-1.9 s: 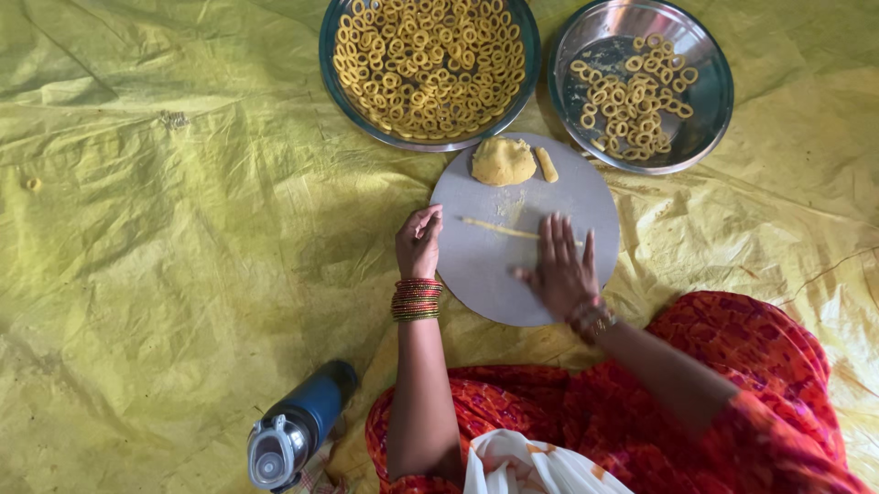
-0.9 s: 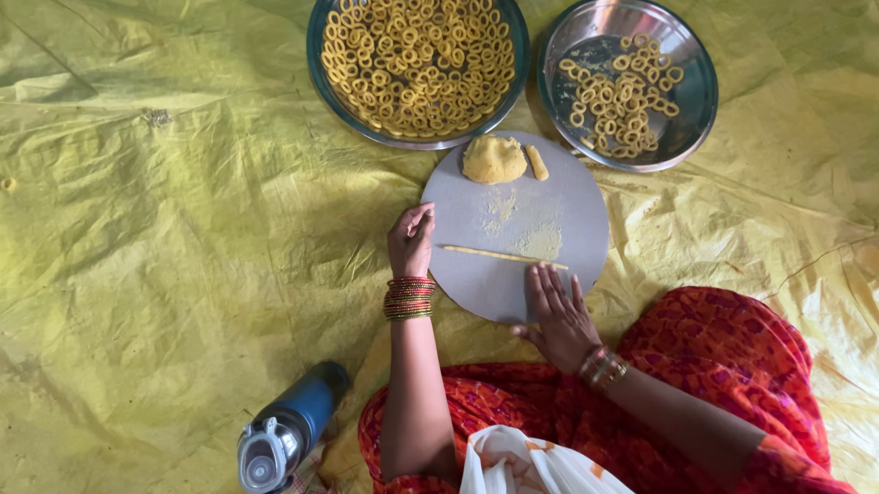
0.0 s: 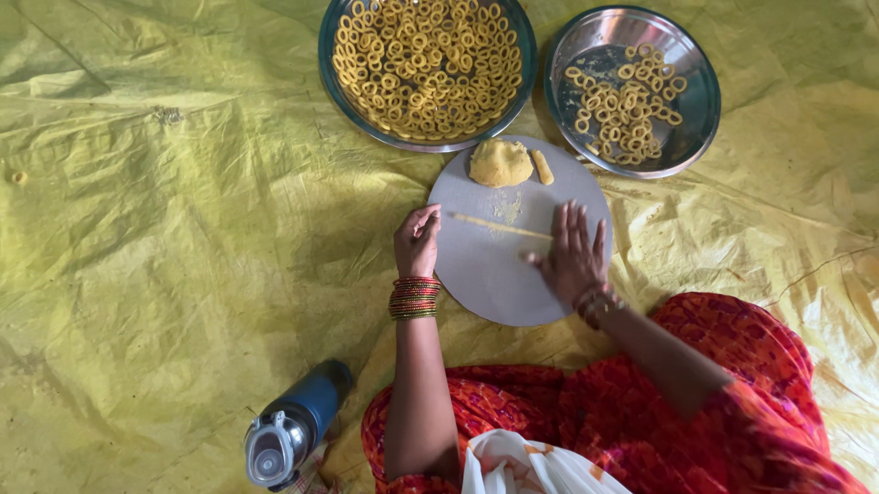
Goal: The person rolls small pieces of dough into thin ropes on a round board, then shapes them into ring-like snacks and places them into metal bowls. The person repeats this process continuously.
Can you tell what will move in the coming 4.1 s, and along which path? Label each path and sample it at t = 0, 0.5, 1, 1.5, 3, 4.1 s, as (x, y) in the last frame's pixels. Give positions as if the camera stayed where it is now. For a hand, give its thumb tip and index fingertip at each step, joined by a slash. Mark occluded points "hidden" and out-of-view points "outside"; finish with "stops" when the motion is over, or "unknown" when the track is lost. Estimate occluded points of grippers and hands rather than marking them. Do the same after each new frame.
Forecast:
thin dough rope: (510, 229) (505, 277) (510, 247) (509, 250) (546, 261) (531, 271)
right hand: (525, 253)/(563, 207) (530, 356)/(555, 295) (505, 276)/(539, 229) (472, 260)/(507, 213) (484, 336)/(490, 273) (466, 353)/(481, 287)

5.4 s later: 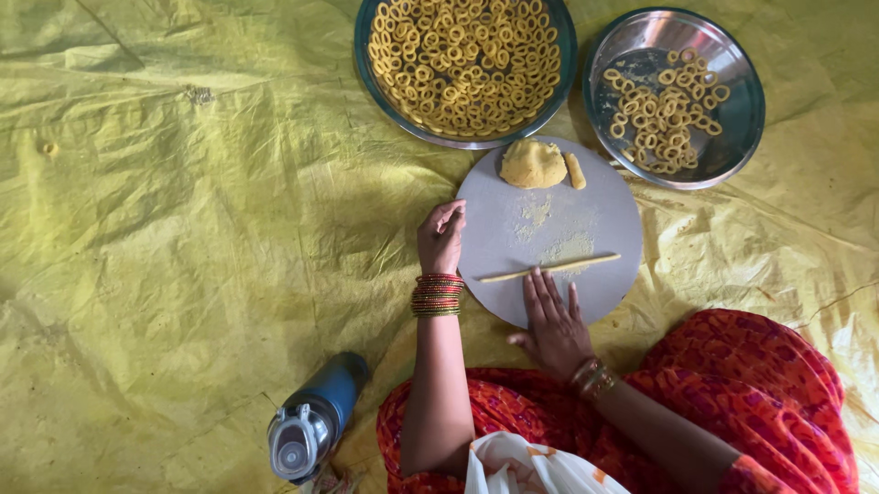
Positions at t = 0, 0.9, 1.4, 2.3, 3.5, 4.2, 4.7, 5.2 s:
thin dough rope: (549, 269) (554, 243) (553, 233) (550, 264) (529, 221) (530, 255) (530, 263) (525, 239)
left hand: (461, 208)/(462, 204) (460, 210)/(462, 206) (479, 223)/(469, 217) (488, 256)/(487, 254) (451, 224)/(443, 217) (455, 221)/(449, 215) (455, 221)/(449, 215) (457, 231)/(449, 210)
right hand: (503, 337)/(529, 273) (509, 270)/(544, 218) (513, 255)/(550, 204) (578, 300)/(591, 266) (521, 247)/(555, 200) (498, 312)/(515, 259) (475, 310)/(498, 253) (538, 254)/(577, 208)

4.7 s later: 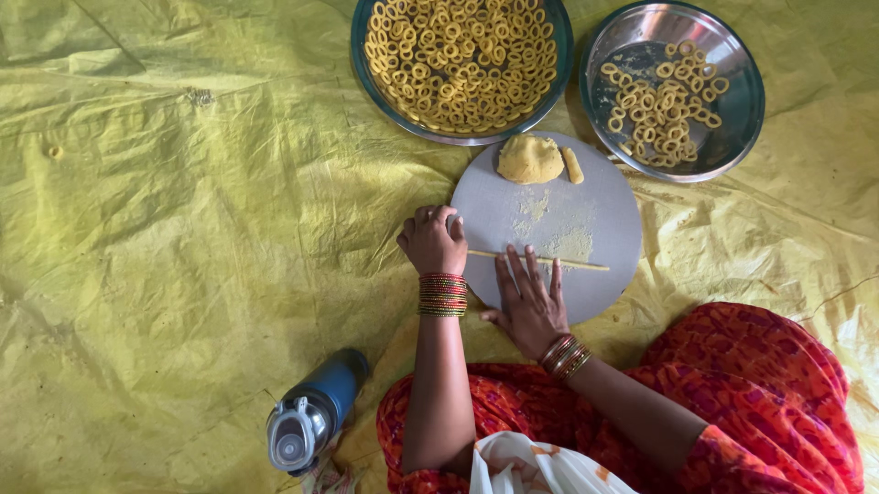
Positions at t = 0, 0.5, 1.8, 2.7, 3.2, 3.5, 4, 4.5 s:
thin dough rope: (533, 259) (529, 236) (511, 222) (548, 240) (544, 249) stops
left hand: (457, 220)/(451, 214) (460, 230)/(452, 209) (442, 226)/(437, 215) (481, 259)/(479, 249) (478, 261)/(471, 245) (474, 265)/(474, 247) (474, 281)/(476, 254) (481, 276)/(474, 256)
right hand: (479, 307)/(501, 250) (542, 250)/(580, 203) (579, 299)/(584, 256) (504, 270)/(500, 258) (506, 281)/(501, 272) (506, 282)/(505, 268) (507, 281)/(505, 267) (518, 257)/(510, 245)

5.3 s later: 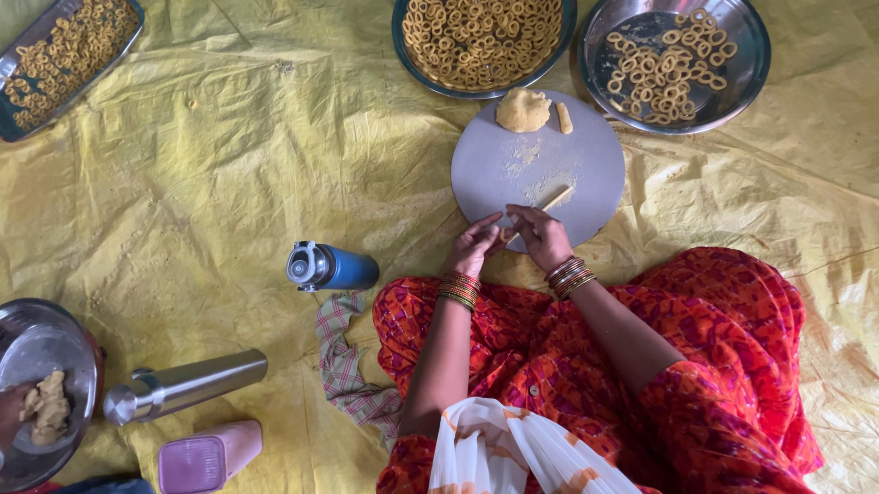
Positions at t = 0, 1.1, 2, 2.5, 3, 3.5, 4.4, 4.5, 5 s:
thin dough rope: (543, 210) (539, 209) (539, 209) (535, 210) (518, 224) (508, 228) (515, 233) (516, 233) (516, 220)
small dough ring: (499, 235) (505, 232) (608, 125) hidden hidden hidden hidden hidden hidden
left hand: (496, 226)/(500, 213) (499, 232)/(493, 213) (501, 244)/(499, 235) (509, 239)/(509, 235) (489, 226)/(491, 214) (495, 238)/(498, 220) (500, 242)/(504, 232) (502, 239)/(506, 230) (499, 234)/(501, 226)
right hand: (517, 224)/(510, 209) (517, 230)/(508, 225) (628, 139)/(618, 129) (524, 243)/(517, 223) (513, 234)/(513, 222) (514, 240)/(516, 232) (511, 240)/(512, 226) (514, 233)/(512, 221) (529, 218)/(523, 193)

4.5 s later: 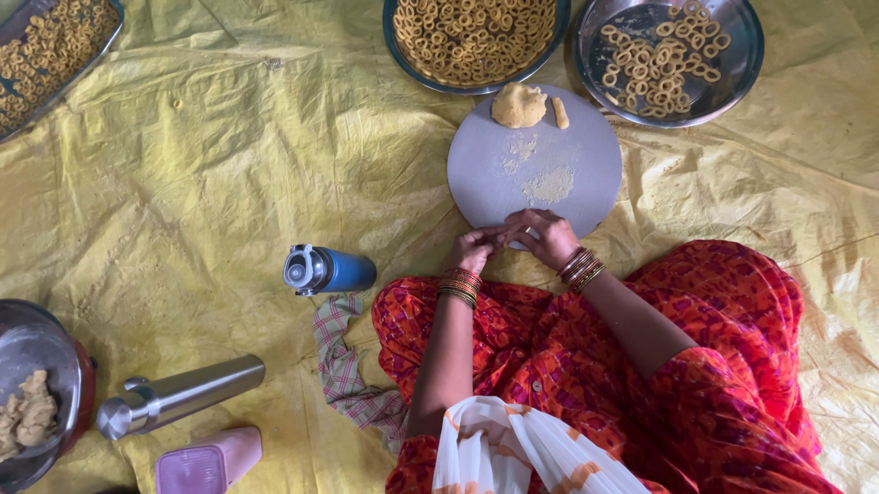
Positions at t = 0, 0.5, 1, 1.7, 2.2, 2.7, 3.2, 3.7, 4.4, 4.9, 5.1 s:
thin dough rope: (515, 235) (516, 222) (508, 217) (508, 217) (508, 217) (507, 233) (514, 216) (511, 218) (505, 236) (528, 240) (532, 226)
small dough ring: hidden (492, 237) (505, 230) (510, 229) hidden hidden hidden hidden hidden hidden hidden
left hand: (500, 240)/(504, 230) (497, 234)/(499, 226) (494, 230)/(492, 212) (497, 229)/(498, 215) (493, 225)/(490, 216) (501, 244)/(507, 216) (506, 236)/(509, 219) (501, 234)/(497, 215) (499, 230)/(503, 224) stops
right hand: (513, 234)/(511, 222) (528, 218)/(522, 193) (519, 233)/(509, 226) (523, 229)/(518, 228) (561, 177)/(568, 157) (521, 237)/(518, 228) (536, 221)/(530, 216) (529, 226)/(531, 214) (512, 241)/(507, 234) (514, 239)/(510, 230) (526, 228)/(521, 219)

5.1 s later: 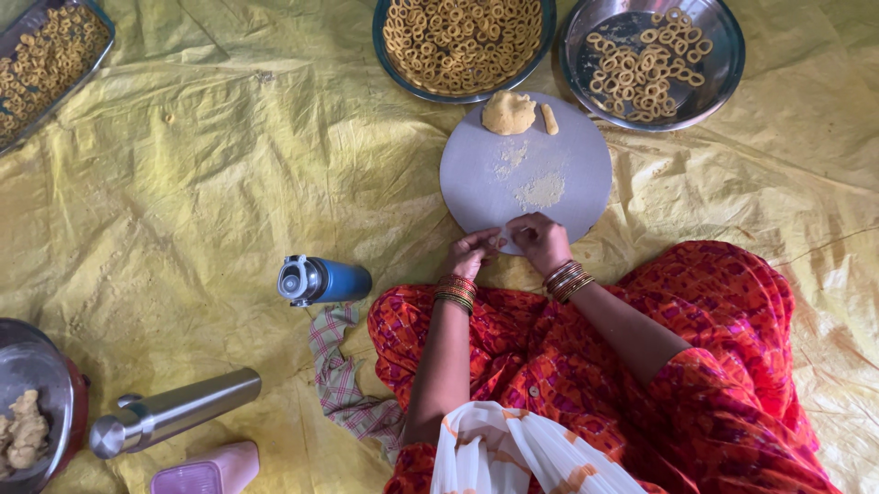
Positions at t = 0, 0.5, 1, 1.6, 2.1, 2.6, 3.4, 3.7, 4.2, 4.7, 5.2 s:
short dough log: (549, 119) (549, 119) (549, 119) (549, 119) (549, 119) (549, 119) (556, 135) (540, 230) (533, 179) (519, 231) hidden
small dough ring: (497, 243) (494, 240) (496, 236) (501, 232) (508, 238) (602, 109) hidden hidden hidden hidden hidden
left hand: (493, 241)/(497, 233) (497, 243)/(493, 229) (489, 238)/(492, 222) (487, 233)/(493, 217) (498, 240)/(498, 216) (492, 236)/(489, 218) (486, 235)/(485, 227) (483, 228)/(483, 227) (480, 232)/(481, 231) (477, 227)/(476, 223) (491, 245)/(475, 203)
right hand: (515, 233)/(511, 224) (536, 222)/(530, 199) (530, 226)/(520, 206) (520, 230)/(513, 214) (524, 229)/(514, 229) (629, 107)/(615, 113) (567, 148)/(567, 135) (554, 241)/(542, 224) (513, 160)/(558, 122) (516, 235)/(512, 228) (496, 200)/(527, 159)

